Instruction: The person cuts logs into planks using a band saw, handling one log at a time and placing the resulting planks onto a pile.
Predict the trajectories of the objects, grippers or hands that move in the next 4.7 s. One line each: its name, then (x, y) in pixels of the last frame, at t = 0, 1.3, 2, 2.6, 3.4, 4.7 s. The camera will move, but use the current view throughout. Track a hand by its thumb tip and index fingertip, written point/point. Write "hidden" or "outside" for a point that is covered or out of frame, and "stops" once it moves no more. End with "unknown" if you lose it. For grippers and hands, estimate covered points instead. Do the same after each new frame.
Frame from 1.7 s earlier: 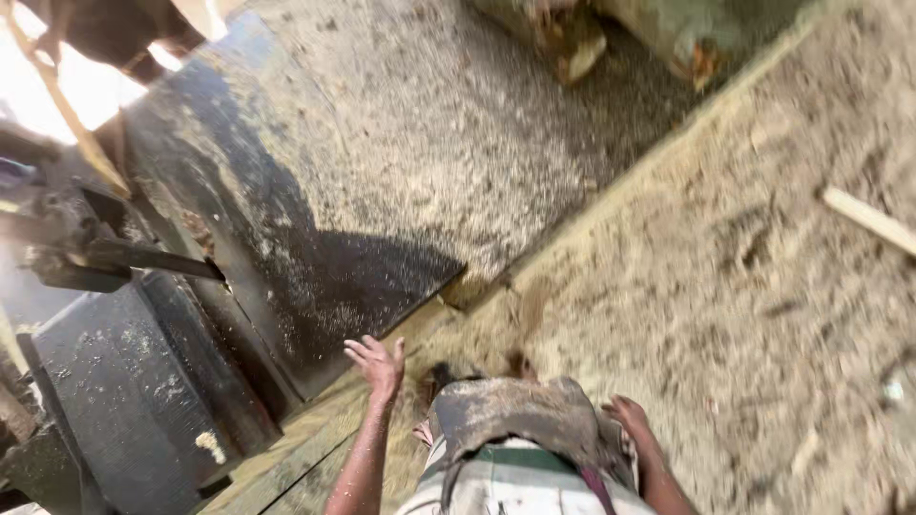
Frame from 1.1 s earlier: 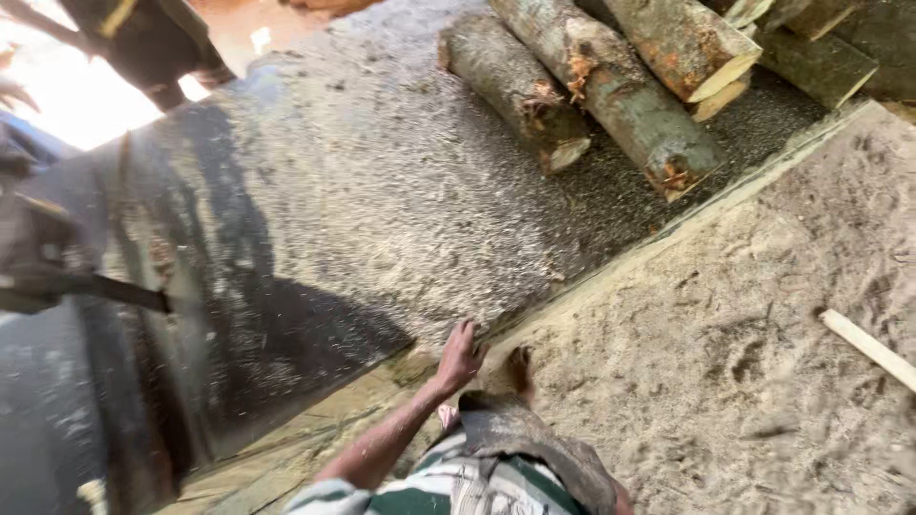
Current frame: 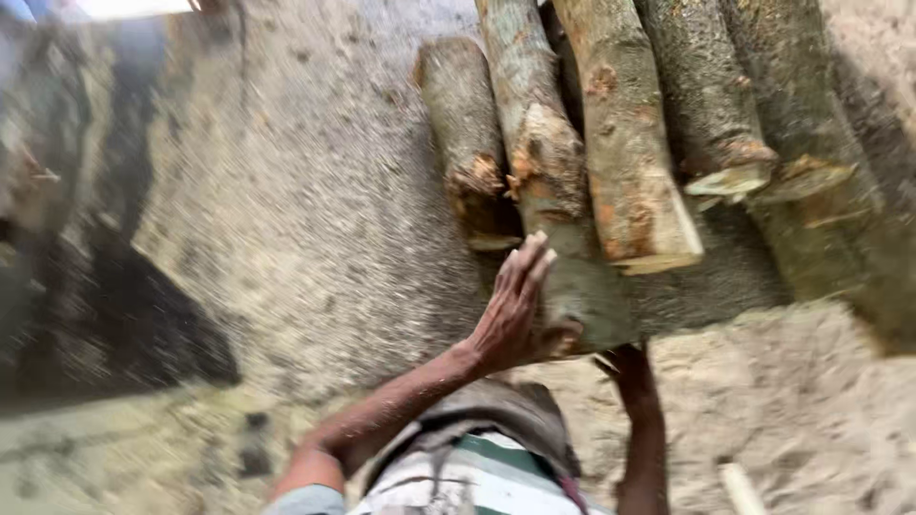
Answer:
crooked knotted log: (544, 157) (391, 173) (548, 162) (529, 154) (275, 288) (227, 205)
left hand: (578, 326)/(544, 249) (444, 392)/(450, 356) (487, 365)/(481, 355) (492, 374)/(488, 362) (346, 354)/(314, 346) (331, 330)/(266, 313)
right hand: (650, 342)/(619, 330) (512, 310)/(503, 292) (638, 280)/(616, 282) (638, 262)/(612, 268) (412, 375)/(397, 387) (317, 246)/(342, 254)

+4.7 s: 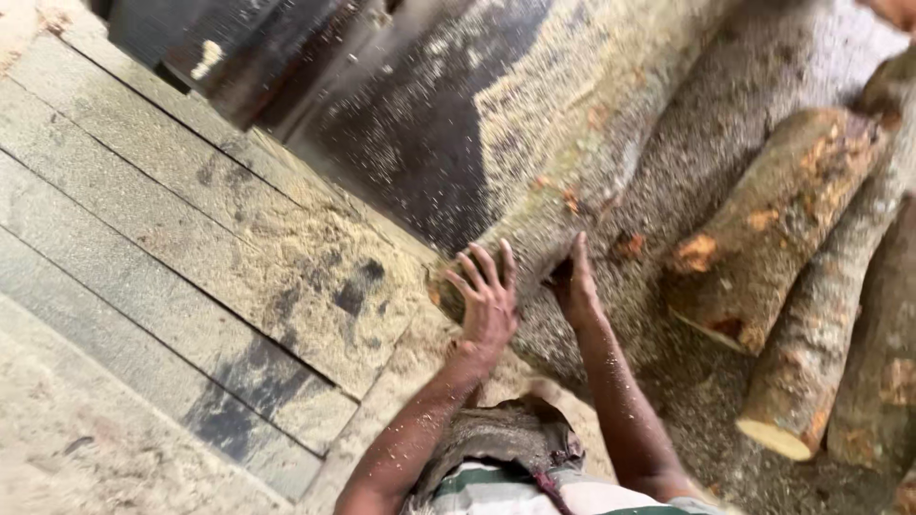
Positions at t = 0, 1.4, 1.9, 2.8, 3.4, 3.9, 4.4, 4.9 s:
crooked knotted log: (594, 136) (526, 194) (553, 219) (524, 207) (537, 217) (473, 218) (406, 291) (384, 307)
long dark guide bar: (279, 57) (279, 57) (358, 164) (273, 86) (269, 94) stops
left hand: (508, 295)/(500, 240) (352, 237)/(344, 227) (339, 271)/(335, 256) (250, 184)/(195, 149) (462, 326)/(464, 326) (402, 307)/(415, 320) (303, 438)/(318, 434) (281, 462)/(296, 457)
right hand: (587, 238)/(567, 240) (453, 336)/(486, 321) (480, 346)/(499, 331) (475, 346)/(495, 332) (486, 326)/(484, 331) (431, 310)/(433, 311) (331, 438)/(355, 416) (316, 464)/(340, 444)

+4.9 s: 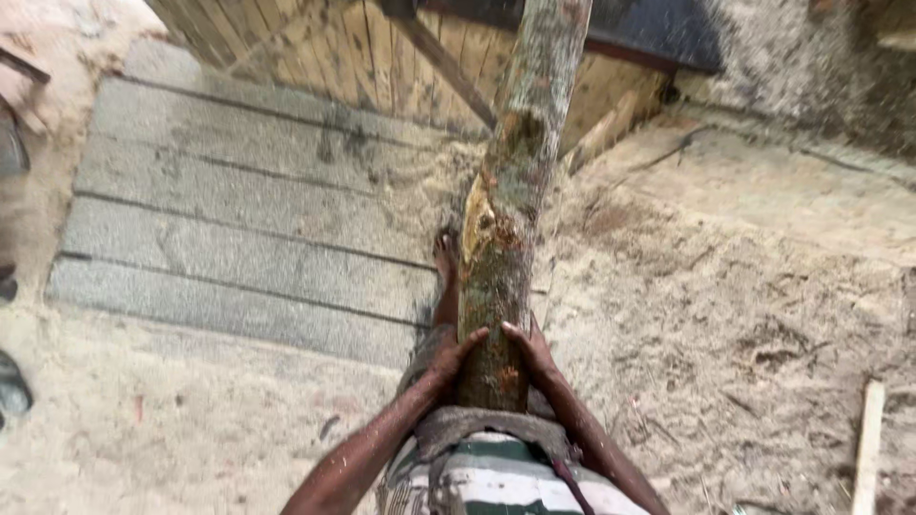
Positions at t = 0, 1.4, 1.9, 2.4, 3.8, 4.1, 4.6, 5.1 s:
crooked knotted log: (515, 179) (513, 161) (510, 151) (517, 102) outside outside outside outside
left hand: (482, 331)/(483, 329) (484, 307)/(480, 294) (485, 287)/(469, 270) (487, 226)/(489, 225) (543, 92)/(488, 99) (558, 48)/(481, 61) (473, 198)/(434, 187) (434, 274)/(433, 279)
right hand: (507, 327)/(513, 310) (509, 301)/(518, 278) (503, 281)/(540, 256) (494, 237)/(547, 201) (570, 44)/(555, 58) outside/(586, 2) outside (612, 197)/(665, 175)

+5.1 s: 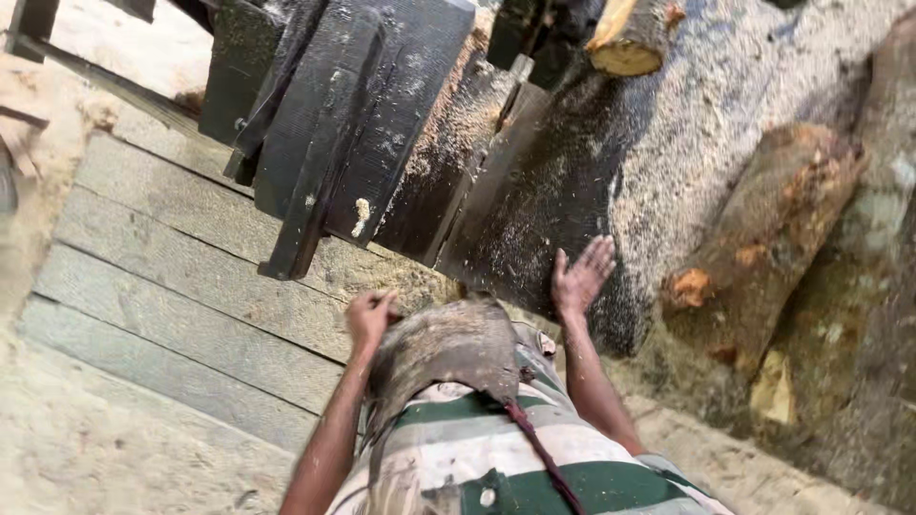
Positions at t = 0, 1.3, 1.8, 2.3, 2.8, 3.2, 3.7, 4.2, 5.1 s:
crooked knotted log: (633, 29) (532, 214) (443, 284) (422, 347) (426, 329) (419, 325) (440, 309) (448, 251) (484, 179)
left hand: (391, 294)/(389, 301) (447, 293)/(440, 295) (371, 383)/(375, 355) (342, 506)/(351, 501) (364, 479)/(344, 440) (362, 471)/(355, 432) (379, 443)/(362, 395) (392, 388)/(390, 342) (461, 240)/(428, 209)
right hand: (562, 247)/(606, 235) (526, 289)/(485, 291) (437, 372)/(427, 376) (414, 439)/(441, 424) (418, 412)/(448, 406) (412, 403)/(445, 391) (435, 372)/(464, 366) (429, 330)/(463, 316) (487, 179)/(520, 188)

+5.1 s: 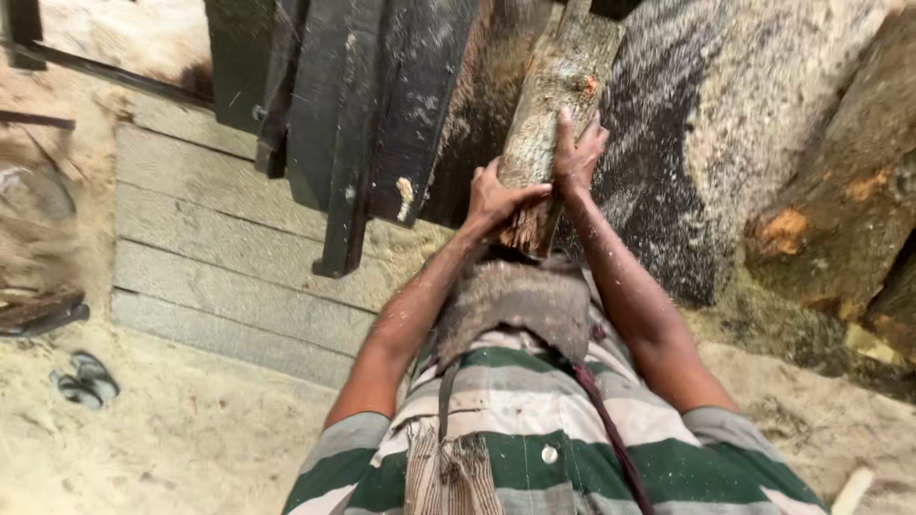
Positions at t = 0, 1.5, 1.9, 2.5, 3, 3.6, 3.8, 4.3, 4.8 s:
crooked knotted log: (561, 114) (642, 27) (653, 51) (671, 90) (575, 201) (521, 252) (515, 253) (507, 242) (510, 218)
long dark guide bar: (352, 136) (382, 116) (464, 199) (503, 119) stops
left hand: (546, 194)/(499, 161) (397, 239)/(352, 216) (458, 309)/(414, 297) (448, 315)/(419, 294) (492, 290)/(493, 292) (437, 361)/(472, 373) (434, 363)/(468, 374) (430, 353)/(459, 364) (434, 313)/(461, 321)
right hand: (567, 115)/(604, 114) (638, 55)/(621, 54) (450, 254)/(476, 218) (656, 141)/(657, 137) (507, 335)/(575, 313) (544, 227)/(574, 221) (535, 234)/(562, 229) (527, 225)/(554, 217) (532, 190)/(568, 184)

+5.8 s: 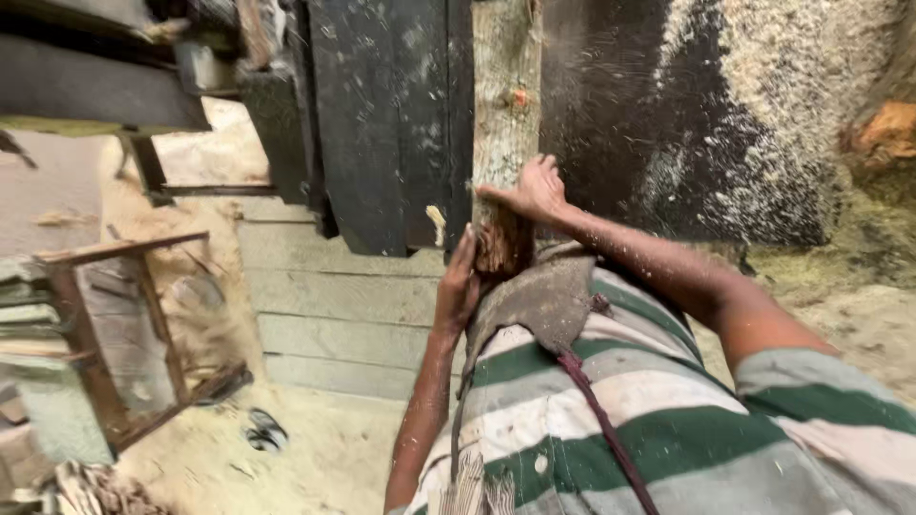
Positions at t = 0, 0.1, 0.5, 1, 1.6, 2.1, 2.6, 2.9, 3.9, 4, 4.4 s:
crooked knotted log: (505, 114) (505, 97) (507, 90) (491, 19) outside outside stops
long dark guide bar: (459, 122) (459, 122) (459, 122) (459, 122) (459, 122) (483, 138) (389, 149) (398, 133) stops
left hand: (474, 268)/(471, 230) (478, 249)/(474, 212) (476, 194)/(480, 151) (454, 57)/(452, 18) (465, 228)/(439, 246) (515, 288)/(495, 285) (405, 260)/(422, 251) (402, 270)/(445, 258) (489, 300)/(482, 311) (499, 305)/(492, 316) (509, 278)/(503, 285)
right hand: (484, 191)/(538, 167) (484, 174)/(539, 150) (562, 142)/(568, 135) (673, 222)/(686, 212) (637, 203)/(641, 192) (487, 147)/(487, 180) (521, 147)/(521, 143) (744, 117)/(756, 112) unknown

